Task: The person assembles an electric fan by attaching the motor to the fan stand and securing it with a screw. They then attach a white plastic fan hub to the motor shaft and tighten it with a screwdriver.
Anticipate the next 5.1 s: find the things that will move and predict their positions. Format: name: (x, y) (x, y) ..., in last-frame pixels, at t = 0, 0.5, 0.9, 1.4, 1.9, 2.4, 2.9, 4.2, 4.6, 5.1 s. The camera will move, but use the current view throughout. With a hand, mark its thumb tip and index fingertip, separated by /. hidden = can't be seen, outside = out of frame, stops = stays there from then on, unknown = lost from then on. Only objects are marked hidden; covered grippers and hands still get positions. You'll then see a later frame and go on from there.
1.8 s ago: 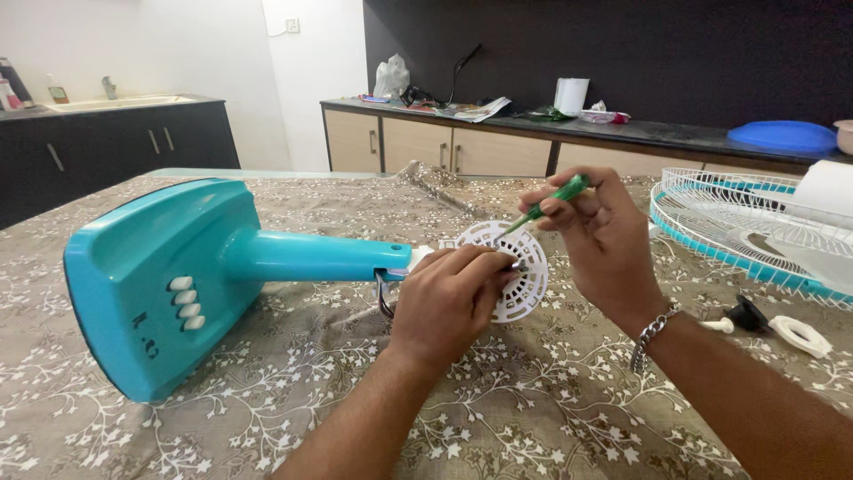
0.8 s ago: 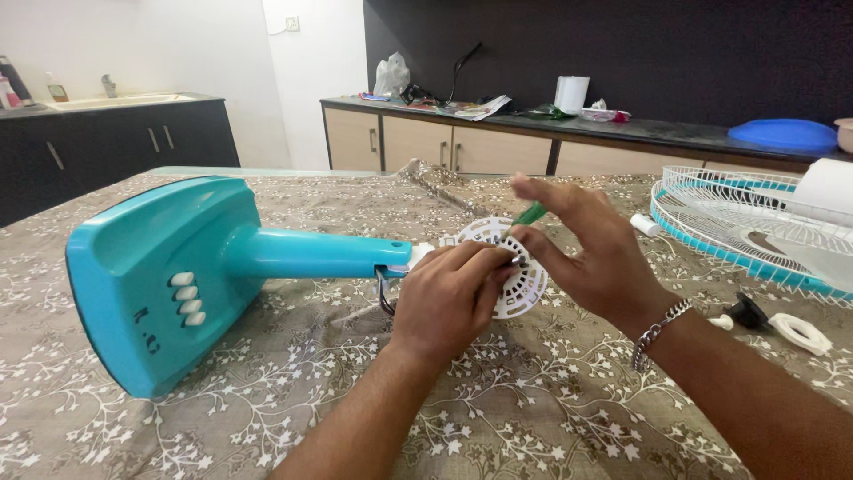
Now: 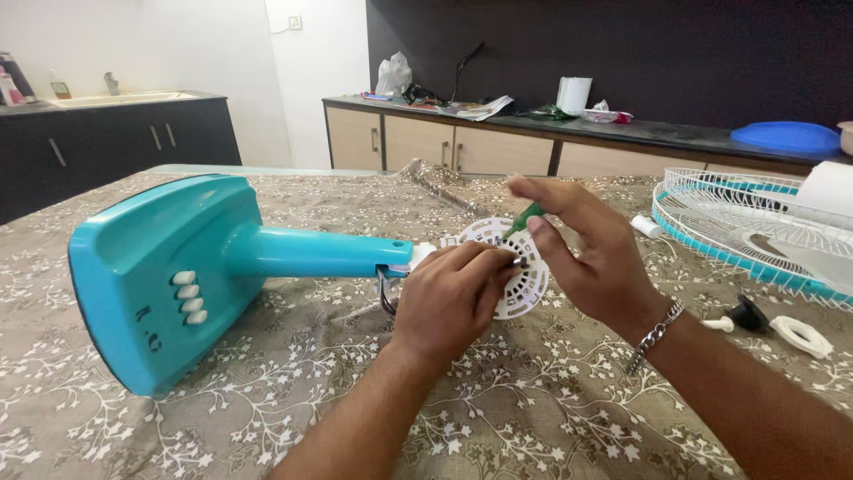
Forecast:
right hand: (526, 230)/(518, 188) (517, 235)/(505, 201) (519, 222)/(509, 189) (519, 221)/(510, 185) (529, 214)/(518, 178) (518, 226)/(505, 185) (524, 223)/(518, 171) (515, 231)/(521, 204) (517, 232)/(511, 195) (513, 227)/(523, 203)

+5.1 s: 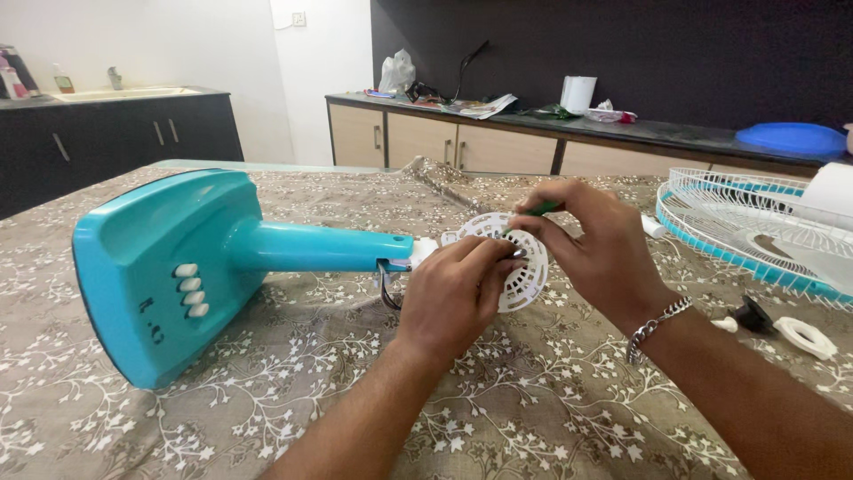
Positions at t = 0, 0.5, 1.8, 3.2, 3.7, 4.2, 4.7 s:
green screwdriver: (534, 211) (531, 220) (535, 198) (553, 268) (559, 259) (568, 249) (585, 266)
left hand: (511, 262)/(508, 253) (510, 261)/(507, 250) (516, 265)/(506, 256) (479, 326)/(470, 214) (512, 296)/(485, 224) (513, 264)/(509, 249) (519, 262)/(508, 250)
right hand: (518, 225)/(528, 201) (520, 239)/(519, 201) (516, 210)/(547, 195) (520, 275)/(518, 254) (526, 267)/(520, 247) (530, 260)/(530, 248) (543, 274)/(544, 263)

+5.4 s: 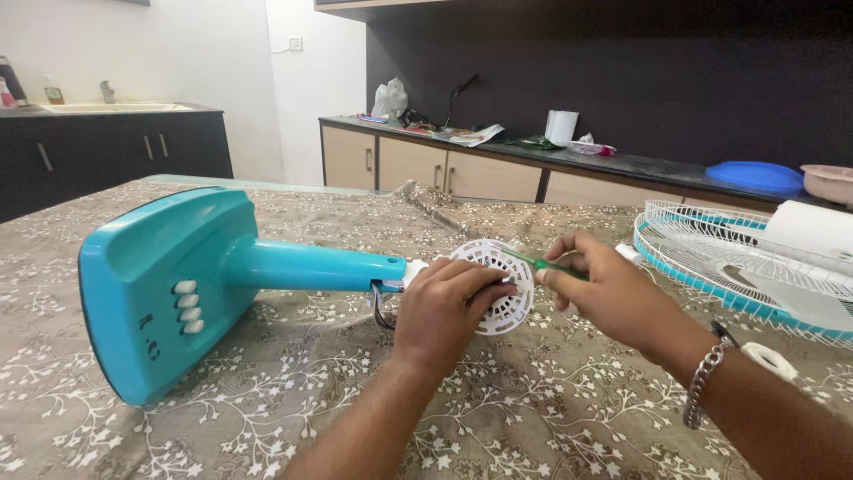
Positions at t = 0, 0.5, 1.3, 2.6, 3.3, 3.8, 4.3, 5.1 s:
green screwdriver: (544, 265) (538, 268) (528, 237) (544, 229) (526, 240) (506, 241) (515, 242) (514, 240)
right hand: (541, 276)/(546, 269) (522, 270)/(529, 269) (502, 250)/(510, 249) (532, 228)/(527, 233) (505, 242)/(524, 213) (491, 251)/(478, 230) (518, 248)/(501, 219) (495, 249)/(510, 235)

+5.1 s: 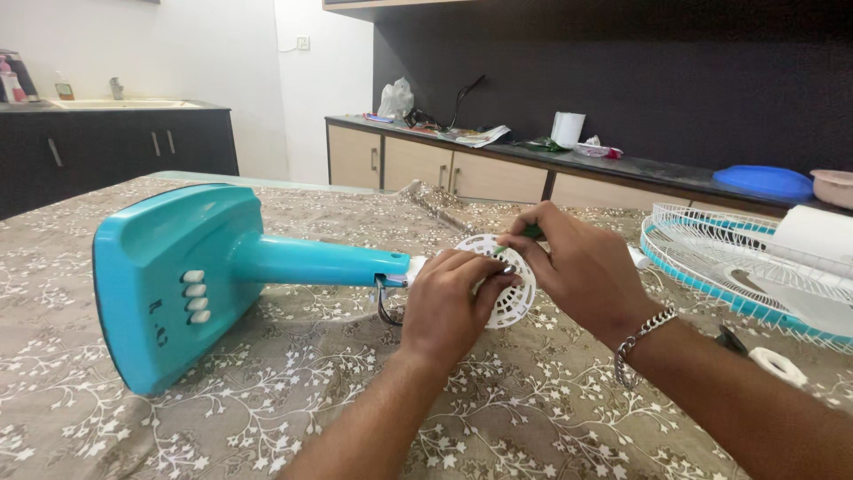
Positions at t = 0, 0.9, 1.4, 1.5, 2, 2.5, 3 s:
green screwdriver: (525, 235) (654, 267) (658, 334) (658, 336) (625, 288) (553, 272) (547, 269)
small metal screw: (666, 351) (666, 351) (632, 326) (625, 321) (595, 300) (519, 276) (512, 276)
right hand: (506, 244)/(521, 230) (617, 284)/(631, 293) (628, 358)/(642, 358) (629, 359)/(642, 363) (598, 296)/(591, 300) (530, 275)/(525, 287) (522, 279)/(517, 287)

